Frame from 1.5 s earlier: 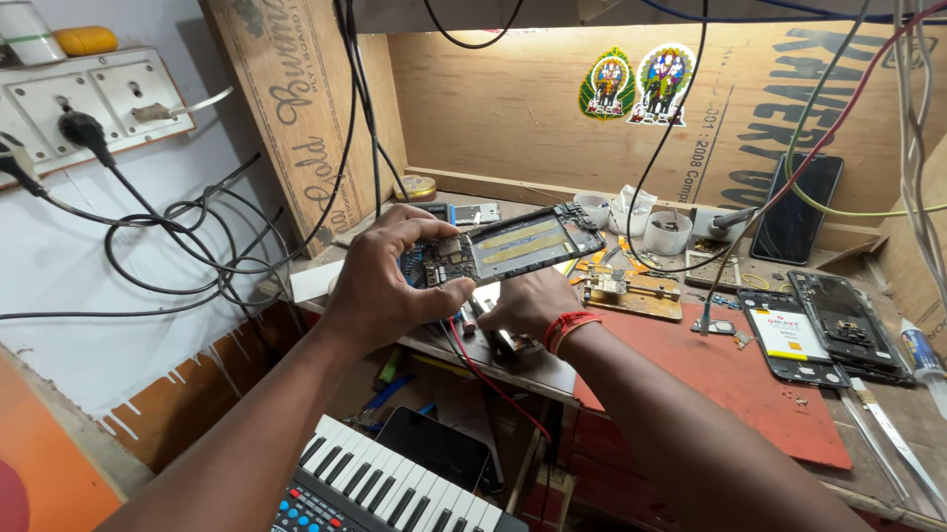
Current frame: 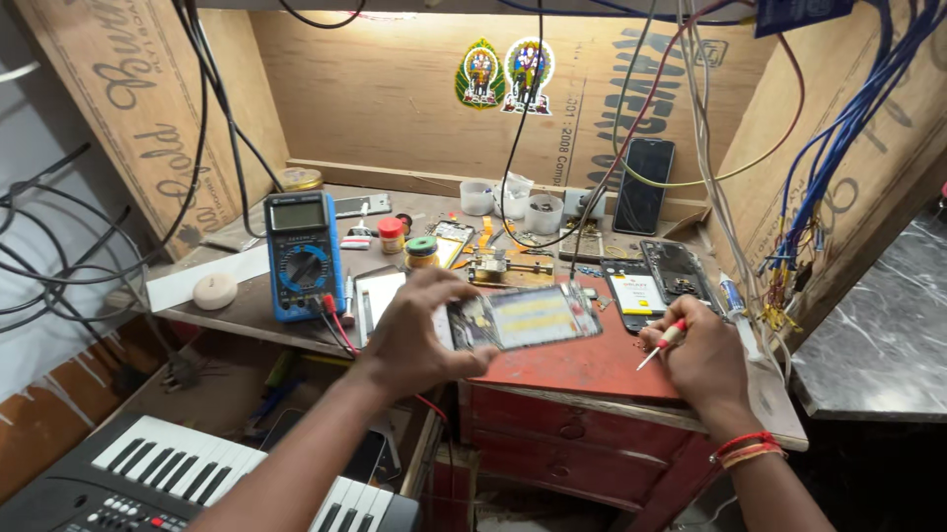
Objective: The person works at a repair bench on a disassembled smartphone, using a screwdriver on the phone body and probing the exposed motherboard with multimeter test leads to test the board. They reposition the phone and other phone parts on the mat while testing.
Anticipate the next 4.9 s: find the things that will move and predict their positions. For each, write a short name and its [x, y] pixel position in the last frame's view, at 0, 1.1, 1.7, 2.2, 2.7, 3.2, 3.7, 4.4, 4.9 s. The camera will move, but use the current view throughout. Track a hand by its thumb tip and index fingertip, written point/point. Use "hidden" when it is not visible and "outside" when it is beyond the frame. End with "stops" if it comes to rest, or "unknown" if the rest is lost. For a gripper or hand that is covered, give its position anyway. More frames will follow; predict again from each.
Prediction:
disassembled smartphone frame: [525, 318] [543, 345] [548, 347] stops
red and white screwdriver: [667, 338] [635, 281] [654, 262] [656, 252] stops
left hand: [491, 353]/[471, 293] [524, 317]/[508, 280] [506, 318]/[502, 327] [561, 313]/[555, 308] [585, 318]/[586, 318] [592, 311]/[606, 305] [585, 313]/[592, 310] [576, 312]/[574, 308] [578, 329]/[597, 326]
right hand: [643, 330]/[669, 329] [617, 253]/[617, 243] [648, 258]/[691, 219] [649, 248]/[648, 237] stops

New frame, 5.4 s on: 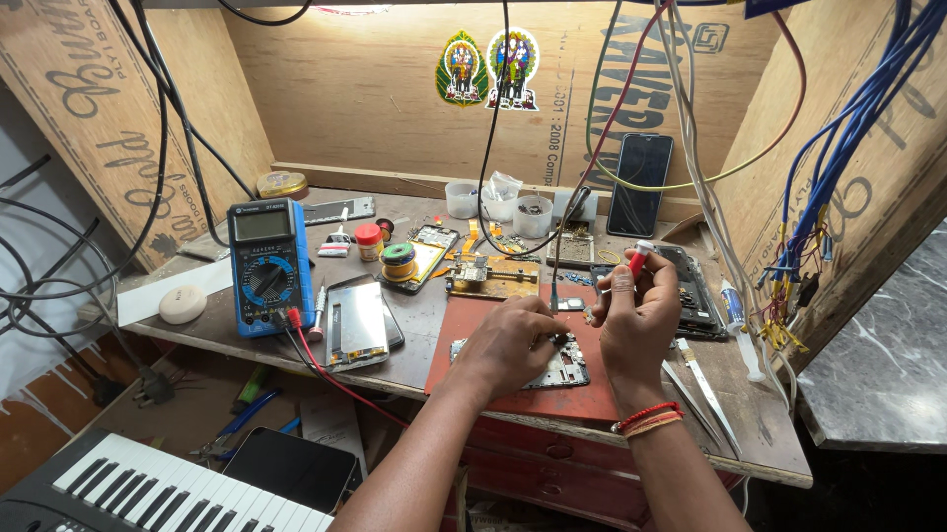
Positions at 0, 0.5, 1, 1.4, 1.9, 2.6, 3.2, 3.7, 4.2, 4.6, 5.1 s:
red and white screwdriver: [633, 266] [644, 266] [668, 325] [637, 332] [644, 346] [619, 424] [611, 432] [600, 435] [620, 396] [671, 371] [624, 340]
right hand: [622, 264]/[624, 257] [632, 265]/[631, 257] [643, 301]/[657, 307] [620, 329]/[615, 320] [636, 321]/[623, 345] [602, 409]/[600, 389] [598, 426]/[597, 390] [604, 443]/[581, 388] [601, 393]/[593, 369] [638, 358]/[625, 335] [578, 359]/[594, 352]

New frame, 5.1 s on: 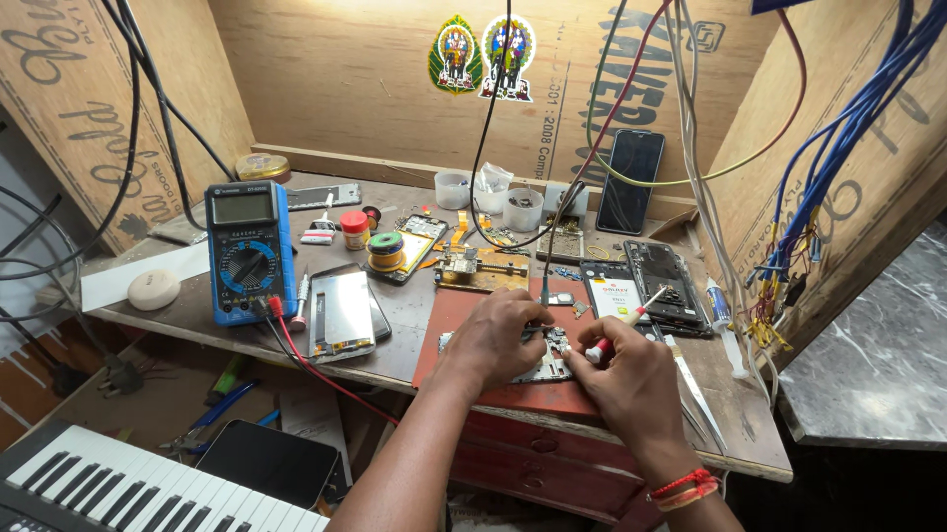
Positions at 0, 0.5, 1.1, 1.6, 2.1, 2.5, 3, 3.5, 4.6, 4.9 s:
red and white screwdriver: [614, 335] [620, 329] [624, 330] [623, 330] [623, 331] [623, 330] [624, 330] [643, 337] [671, 352] [626, 335]
small metal shield plate: hidden hidden hidden hidden hidden hidden [562, 337] [583, 342] stops
left hand: [539, 338]/[546, 323] [541, 327]/[548, 324] [538, 337]/[541, 326] [543, 340]/[546, 325] [540, 340]/[544, 324] [539, 339]/[544, 323] [541, 340]/[543, 320] [532, 324]/[530, 310] [468, 396]/[474, 308] [466, 387]/[464, 304]
right hand: [568, 354]/[583, 347] [569, 351]/[583, 347] [570, 354]/[584, 346] [570, 355]/[586, 348] [570, 356]/[587, 349] [571, 354]/[587, 347] [572, 353]/[587, 348] [584, 349]/[603, 349] [654, 336]/[643, 315] [611, 326]/[605, 314]

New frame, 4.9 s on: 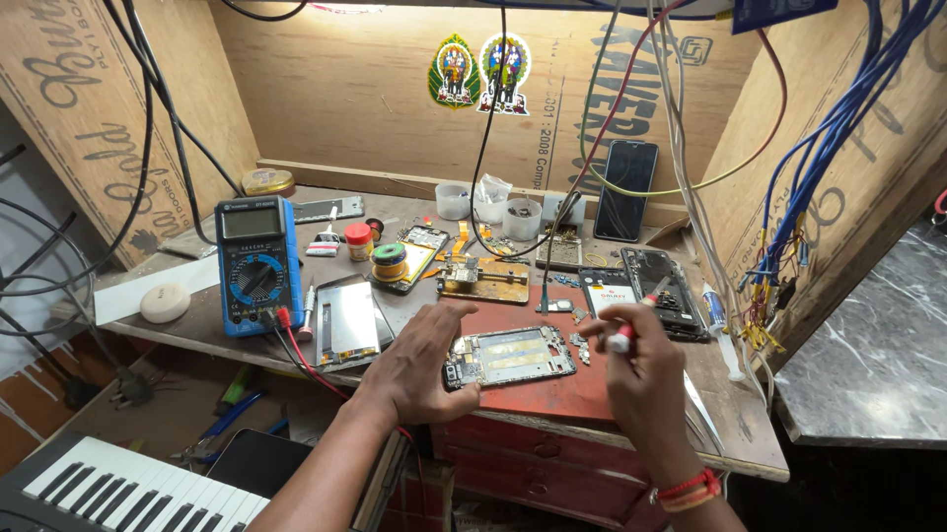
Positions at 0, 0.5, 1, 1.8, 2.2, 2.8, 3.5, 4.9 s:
red and white screwdriver: [624, 335] [561, 319] [593, 301] [578, 310] stops
left hand: [473, 388]/[470, 309] [468, 386]/[459, 306] [461, 390]/[456, 309] [463, 397]/[458, 343] [474, 375]/[461, 346] [477, 349]/[464, 340] [471, 350]/[462, 350] [443, 341]/[450, 344]
right hand: [611, 327]/[604, 316] [562, 321]/[554, 311] [576, 291]/[564, 281] [564, 304]/[550, 305] stops

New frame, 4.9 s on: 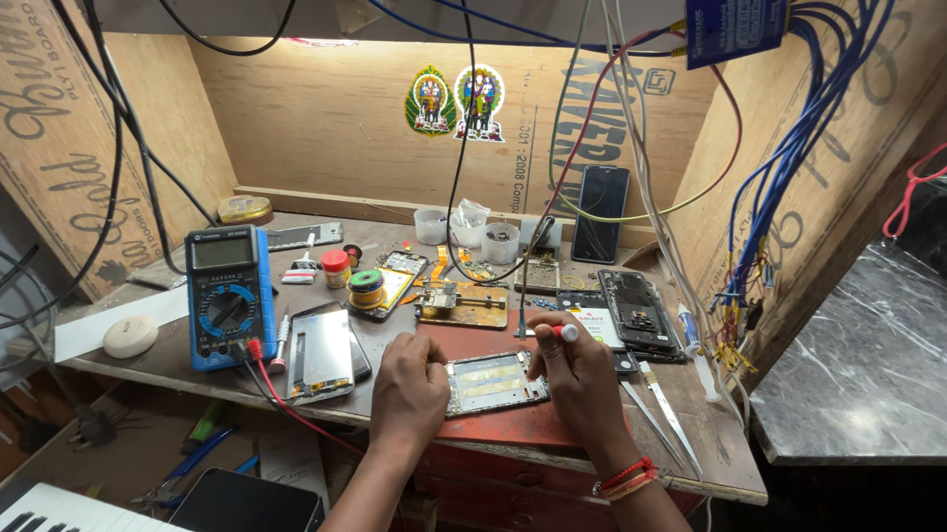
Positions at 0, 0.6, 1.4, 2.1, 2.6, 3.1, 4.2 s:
disassembled smartphone frame: [487, 383] [487, 383] [487, 383] [480, 380] [477, 379] [478, 380] [469, 376]
red and white screwdriver: [555, 331] [554, 332] [610, 325] [590, 325] [584, 325] [596, 326] [580, 315]
left hand: [426, 363]/[434, 367] [433, 364]/[441, 372] [452, 372]/[437, 368] [459, 407]/[438, 352] [458, 408]/[438, 351] [457, 409]/[435, 351] [458, 409]/[429, 341]
right hand: [539, 326]/[529, 330] [537, 326]/[527, 332] [600, 310]/[585, 331] [576, 310]/[574, 329] [568, 312]/[565, 331] [584, 315]/[576, 328] [583, 317]/[600, 304]

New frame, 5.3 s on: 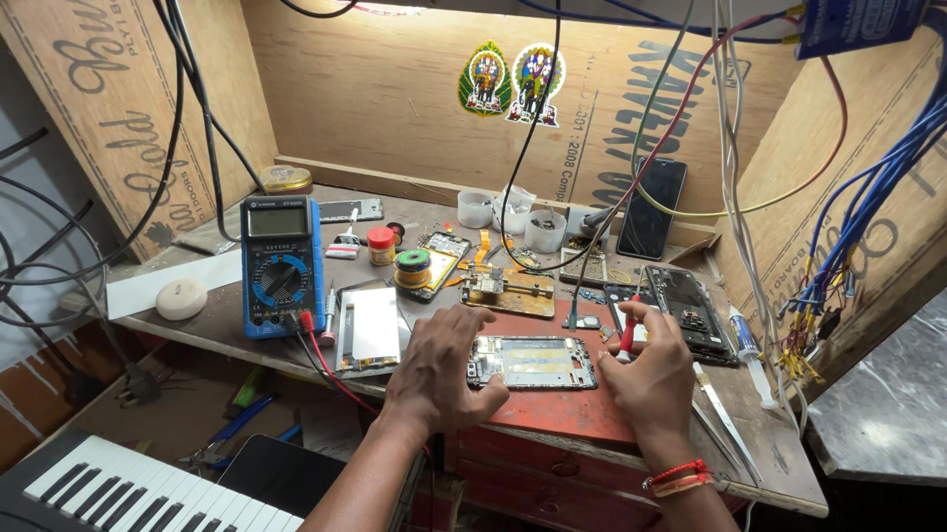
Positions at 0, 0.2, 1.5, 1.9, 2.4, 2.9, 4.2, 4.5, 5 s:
disassembled smartphone frame: [531, 362] [530, 363] [533, 359] [541, 358] [574, 352] [601, 365] [614, 341] stops
red and white screwdriver: [629, 330] [642, 321] [545, 335] [543, 326] [584, 324] [625, 337] hidden hidden hidden
small circuit board: [485, 361] [484, 360] [492, 352] [495, 352] [494, 343] [492, 352] [488, 353] [500, 343] [494, 353]
left hand: [492, 378]/[484, 318] [488, 375]/[481, 319] [492, 364]/[477, 347] [495, 363]/[499, 347] [488, 354]/[474, 351] [486, 357]/[479, 350] [449, 333]/[462, 280] [448, 331]/[462, 284] [448, 331]/[463, 288]
right hand: [606, 350]/[623, 307] [609, 345]/[635, 303] [530, 397]/[534, 316] [536, 387]/[528, 305] [560, 379]/[573, 300] [585, 388]/[611, 312] [506, 362]/[506, 341] [489, 360]/[514, 364] [502, 370]/[512, 320]

